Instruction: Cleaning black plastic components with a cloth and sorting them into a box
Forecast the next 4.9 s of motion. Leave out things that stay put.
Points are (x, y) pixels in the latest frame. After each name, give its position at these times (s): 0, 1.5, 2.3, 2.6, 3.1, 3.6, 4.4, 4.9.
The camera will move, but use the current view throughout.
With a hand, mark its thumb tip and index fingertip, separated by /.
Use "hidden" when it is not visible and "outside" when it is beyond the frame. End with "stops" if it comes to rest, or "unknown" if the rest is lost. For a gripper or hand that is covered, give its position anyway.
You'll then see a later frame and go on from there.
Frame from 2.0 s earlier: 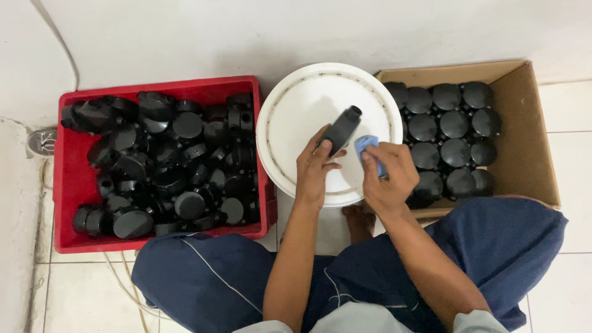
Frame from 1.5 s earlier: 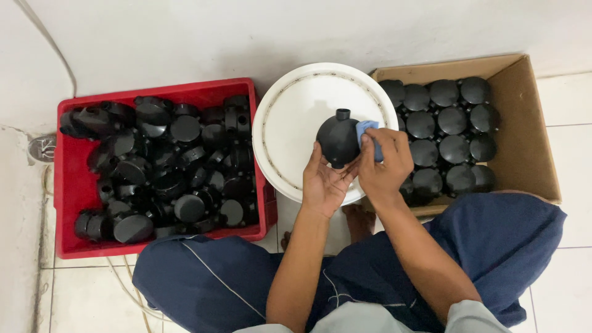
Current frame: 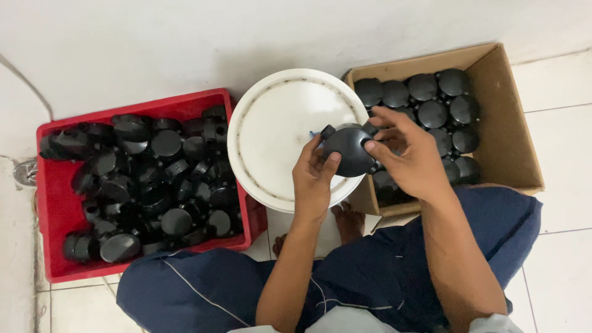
round black plastic component: (350, 151) (378, 127) (376, 127) (380, 128) (375, 127) stops
left hand: (338, 155)/(322, 135) (392, 144)/(375, 143) (388, 142)/(366, 140) (389, 141)/(364, 141) (393, 139)/(369, 139) (389, 137)/(366, 138) (398, 143)/(367, 144) (412, 164)/(412, 147)
right hand: (370, 144)/(375, 110) (387, 121)/(390, 115) (384, 130)/(393, 125) (390, 128)/(396, 122) (385, 117)/(388, 113) (383, 120)/(390, 111) (387, 126)/(396, 118) (454, 117)/(452, 110)

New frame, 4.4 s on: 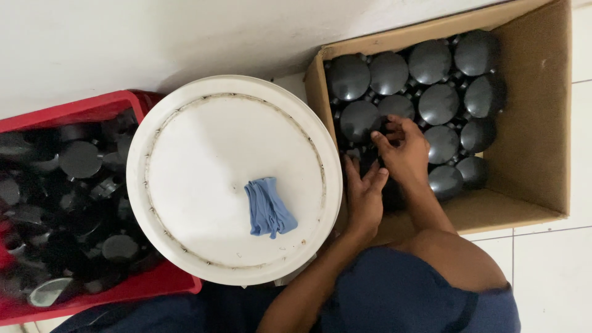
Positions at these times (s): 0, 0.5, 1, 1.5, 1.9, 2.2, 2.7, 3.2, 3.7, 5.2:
small blue cloth: (268, 207) (268, 207) (268, 207) (268, 207) (268, 207) (268, 207) (268, 207) (268, 207) (266, 201) (221, 223)
round black plastic component: hidden hidden hidden hidden (146, 199) (138, 201) (33, 261) (176, 249) (193, 243) (209, 230)
left hand: (385, 166)/(346, 154) (392, 256)/(399, 214) (81, 306)/(95, 258) (114, 220)/(127, 209) (154, 203)/(164, 194) (148, 206)/(153, 202) (54, 267)/(51, 253) (174, 266)/(138, 242) (193, 259)/(152, 239) (229, 262)/(177, 205)
right hand: (373, 133)/(387, 119) (470, 166)/(469, 147) (201, 286)/(191, 255) (95, 245)/(101, 215) (130, 214)/(141, 181) (129, 215)/(120, 194) (36, 286)/(14, 258) (249, 245)/(248, 244) (258, 214)/(268, 193) (231, 234)/(214, 224)

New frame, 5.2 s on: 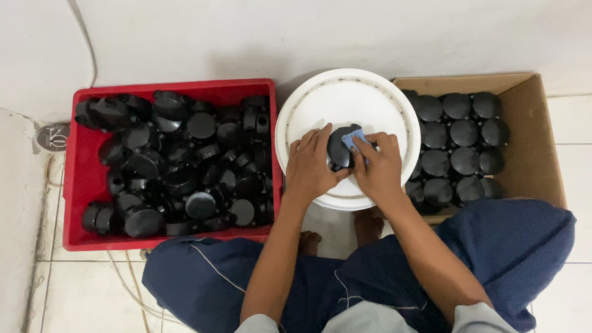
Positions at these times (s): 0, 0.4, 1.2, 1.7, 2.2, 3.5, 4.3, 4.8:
small blue cloth: (354, 141) (359, 153) (367, 147) (371, 157) (371, 152) (357, 152) (359, 166) (363, 166)
left hand: (349, 173)/(330, 124) (360, 164)/(352, 139) (355, 157)/(349, 147) (372, 168)/(358, 140) (352, 157)/(347, 151) (359, 162)/(348, 148) (353, 161)/(347, 151) (358, 164)/(348, 147)
right hand: (358, 150)/(353, 138) (361, 156)/(368, 150) (374, 143)/(386, 130) (365, 162)/(371, 150) (370, 155)/(373, 143) (366, 159)/(365, 153) (369, 160)/(372, 151) (357, 167)/(358, 161)

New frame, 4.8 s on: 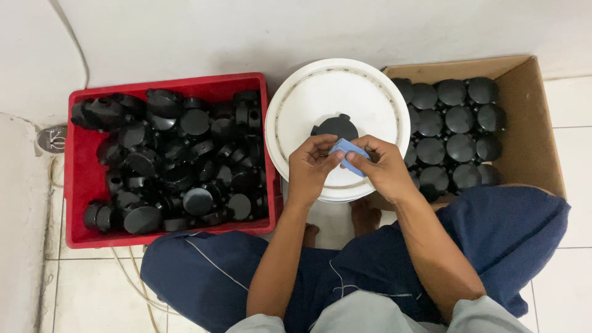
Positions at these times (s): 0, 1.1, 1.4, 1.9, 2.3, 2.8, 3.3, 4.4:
small blue cloth: (350, 155) (346, 163) (347, 160) (340, 124) (350, 124) (353, 123) (338, 134) (360, 148)
left hand: (345, 153)/(335, 137) (340, 152)/(331, 139) (334, 146)/(320, 137) (342, 167)/(313, 115) (345, 170)/(321, 118) stops
right hand: (344, 156)/(344, 151) (344, 162)/(345, 157) (344, 162)/(342, 152) (351, 137)/(342, 125) (362, 141)/(353, 126) (365, 143)/(354, 127) (340, 152)/(329, 138) (368, 172)/(356, 153)

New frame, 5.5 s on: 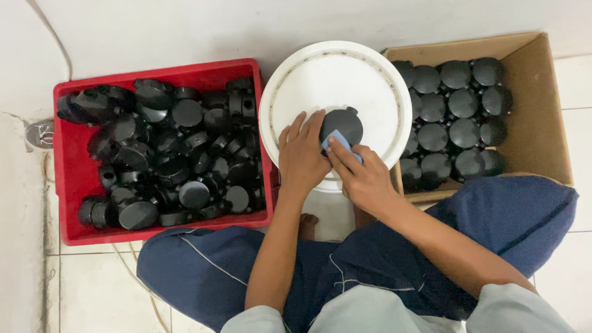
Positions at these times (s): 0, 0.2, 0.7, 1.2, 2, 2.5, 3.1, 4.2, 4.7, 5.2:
small blue cloth: (338, 142) (339, 118) (374, 119) (359, 119) (357, 114) (355, 117) (369, 119) (341, 121) (351, 118) (341, 140)
round black plastic component: (341, 129) (336, 133) (340, 126) (337, 134) (339, 130) (338, 132) (329, 130) (331, 135) (333, 133) (329, 130)
left hand: (329, 152)/(322, 111) (337, 160)/(322, 114) (345, 145)/(325, 109) (342, 153)/(329, 117) (335, 147)/(326, 119) (334, 147)/(329, 119) (327, 142)/(320, 119) (339, 145)/(322, 121) (329, 144)/(325, 120) (328, 142)/(317, 118)
right hand: (343, 169)/(330, 152) (342, 141)/(327, 122) (380, 132)/(375, 109) (373, 132)/(362, 112) (373, 133)/(360, 115) (366, 138)/(354, 124) (382, 133)/(372, 114) (358, 142)/(342, 129) (369, 137)/(355, 121) (360, 155)/(344, 142)

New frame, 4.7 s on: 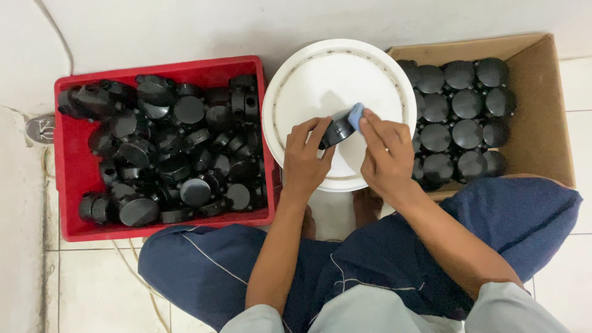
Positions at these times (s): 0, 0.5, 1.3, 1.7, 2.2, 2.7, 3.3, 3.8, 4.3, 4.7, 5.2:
small blue cloth: (356, 116) (345, 137) (364, 141) (372, 143) (362, 149) (361, 148) (381, 133) (383, 141) (371, 131) (377, 125) (355, 127)
round black plastic component: (337, 130) (333, 127) (329, 124) (332, 126) (334, 126) (336, 128) (340, 138) (334, 126) (321, 124) (342, 127) (340, 129)
left hand: (332, 141)/(330, 117) (332, 139)/(321, 115) (329, 134)/(316, 112) (336, 135)/(335, 113) (338, 132)/(346, 119) (339, 139)/(336, 113) (341, 147)/(341, 125) (335, 143)/(326, 113) (318, 136)/(302, 115) (340, 128)/(325, 101) (351, 156)/(322, 98)
right hand: (374, 134)/(360, 118) (364, 153)/(348, 139) (377, 140)/(364, 133) (364, 143)/(368, 132) (357, 147)/(350, 147) (364, 151)/(349, 147) (377, 137)/(369, 131) (386, 138)/(375, 132) (367, 131)/(362, 119) (376, 125)/(372, 111) (370, 139)/(356, 128)

